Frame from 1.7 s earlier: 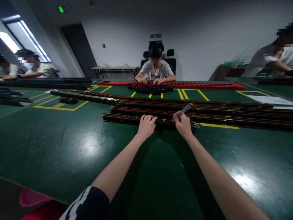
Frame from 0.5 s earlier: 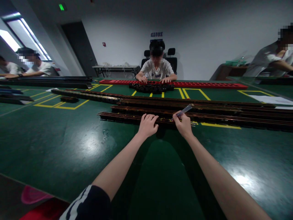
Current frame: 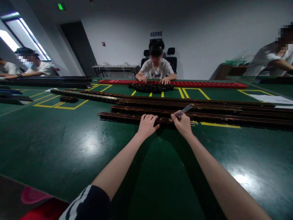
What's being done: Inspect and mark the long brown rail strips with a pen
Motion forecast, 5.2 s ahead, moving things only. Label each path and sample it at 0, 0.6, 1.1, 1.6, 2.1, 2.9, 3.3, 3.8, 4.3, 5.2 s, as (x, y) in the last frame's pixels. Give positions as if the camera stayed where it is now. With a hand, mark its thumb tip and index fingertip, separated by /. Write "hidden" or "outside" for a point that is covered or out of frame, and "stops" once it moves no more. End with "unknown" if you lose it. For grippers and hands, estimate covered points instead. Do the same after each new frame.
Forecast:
bundle of long brown rail strips: (147, 120) (147, 120) (146, 119) (145, 119) (145, 119) (144, 119) (144, 120) (144, 119) (143, 119) (141, 119)
left hand: (159, 123)/(158, 118) (158, 123)/(157, 117) (157, 122)/(157, 117) (155, 121)/(158, 117) stops

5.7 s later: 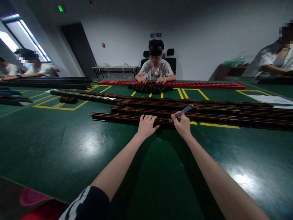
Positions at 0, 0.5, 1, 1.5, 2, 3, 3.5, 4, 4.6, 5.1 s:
gray marking pen: (182, 112) (182, 112) (182, 113) (183, 112) (186, 111) (186, 112) (186, 112) (188, 112) stops
right hand: (171, 113)/(173, 118) (171, 113)/(173, 117) (171, 113)/(173, 117) (172, 112)/(174, 117) (175, 112)/(176, 116) (175, 113)/(176, 116) (175, 113)/(176, 117) (177, 113)/(178, 116) stops

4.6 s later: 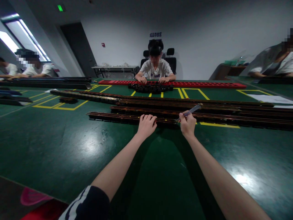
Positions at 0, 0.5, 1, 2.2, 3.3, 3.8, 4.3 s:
gray marking pen: (190, 111) (190, 111) (195, 112) (168, 127) stops
bundle of long brown rail strips: (140, 120) (139, 120) (139, 120) (137, 120) (145, 121) (146, 121) (155, 123)
right hand: (180, 112)/(181, 116) (180, 112)/(181, 116) (185, 113)/(185, 116) (163, 122)/(165, 123) (169, 125)/(164, 122) (165, 124)/(164, 122) (168, 126)/(165, 122)

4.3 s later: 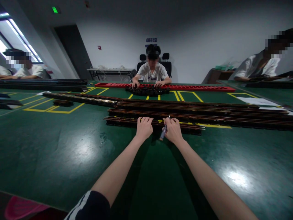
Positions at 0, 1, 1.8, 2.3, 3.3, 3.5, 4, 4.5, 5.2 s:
gray marking pen: (164, 130) (165, 130) (164, 130) (163, 131) (163, 131) (163, 130) (164, 131) (168, 132) (172, 125)
bundle of long brown rail strips: (153, 125) (162, 126) (173, 127) (173, 127) (181, 129) (182, 129) (189, 131) stops
left hand: (149, 124)/(154, 119) (149, 124)/(154, 119) (149, 124)/(153, 119) (149, 123)/(153, 120) (150, 124)/(153, 121) (151, 124)/(153, 122) (148, 120)/(151, 119) (138, 119)/(141, 120) (139, 121)/(144, 122)
right hand: (165, 128)/(163, 124) (166, 126)/(162, 123) (168, 126)/(164, 123) (162, 126)/(163, 123) (161, 127)/(162, 124) (160, 126)/(162, 124) (166, 128)/(165, 125) (169, 129)/(168, 126) (168, 127)/(171, 123)

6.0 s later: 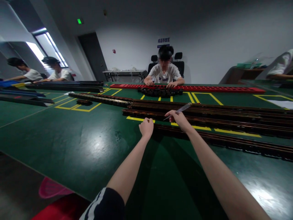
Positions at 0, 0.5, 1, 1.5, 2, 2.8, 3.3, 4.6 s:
gray marking pen: (179, 111) (174, 115) (174, 115) (173, 118) (174, 117) (174, 117) (176, 116) (184, 118)
right hand: (167, 111)/(166, 116) (164, 117)/(166, 118) (164, 115)/(166, 118) (164, 115)/(164, 120) (165, 115)/(165, 120) (166, 115)/(166, 120) (168, 115)/(168, 120) (175, 117)/(175, 121)

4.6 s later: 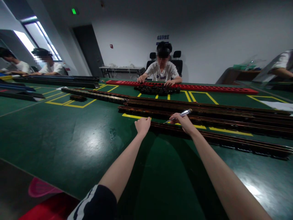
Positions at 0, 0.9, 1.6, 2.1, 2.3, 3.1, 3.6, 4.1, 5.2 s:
gray marking pen: (180, 116) (183, 115) (178, 115) (176, 116) (178, 116) (184, 117) (186, 117) stops
bundle of long brown rail strips: (205, 136) (204, 136) (200, 136) (196, 135) (196, 135) (200, 136) stops
left hand: (148, 118)/(150, 126) (148, 118)/(150, 125) (145, 118)/(145, 123) (140, 116)/(141, 121) (141, 113)/(143, 117) (158, 120)/(157, 124) stops
right hand: (171, 115)/(171, 119) (175, 116)/(174, 119) (169, 116)/(169, 119) (167, 115)/(166, 119) (169, 115)/(168, 120) (175, 117)/(174, 121) (178, 117)/(177, 120) (177, 116)/(175, 120) (179, 116)/(178, 120)

